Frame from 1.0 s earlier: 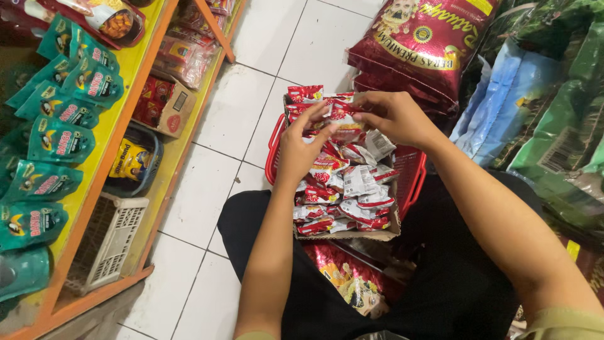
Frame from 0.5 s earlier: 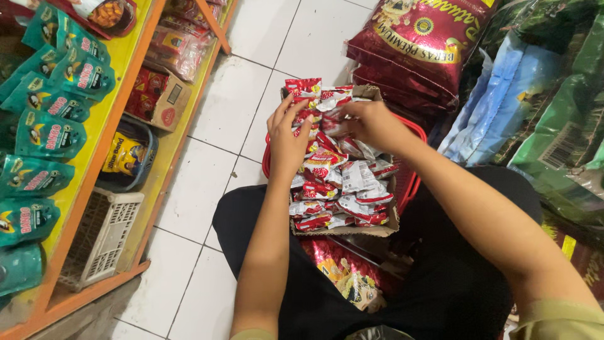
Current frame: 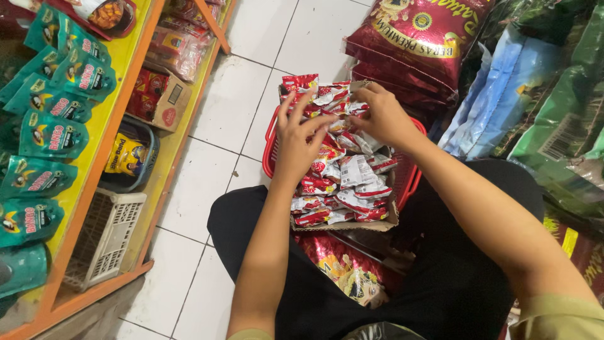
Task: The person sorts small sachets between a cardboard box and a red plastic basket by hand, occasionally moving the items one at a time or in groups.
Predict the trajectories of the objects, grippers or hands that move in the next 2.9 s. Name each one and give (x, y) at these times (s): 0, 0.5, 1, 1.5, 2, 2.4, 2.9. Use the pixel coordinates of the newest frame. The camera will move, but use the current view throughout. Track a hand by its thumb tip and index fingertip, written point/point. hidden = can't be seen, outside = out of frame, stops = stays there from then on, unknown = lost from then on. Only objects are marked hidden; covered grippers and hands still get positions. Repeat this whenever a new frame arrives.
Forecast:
red and white sachet: (340, 126) (358, 121) (290, 103) (302, 112) (308, 110) (299, 113) (267, 108)
red and white sachet: hidden hidden (326, 154) (343, 144) (333, 109) (320, 116) (295, 108)
left hand: (326, 130)/(334, 119) (334, 120)/(337, 109) (288, 113)/(269, 97) (301, 118)/(287, 98) (312, 116)/(302, 103) (313, 119)/(292, 100) (280, 112)/(261, 100)
right hand: (349, 119)/(352, 101) (370, 122)/(374, 115) (341, 156)/(334, 118) (359, 150)/(349, 139) (341, 133)/(348, 114) (337, 136)/(344, 113) (350, 131)/(350, 124)

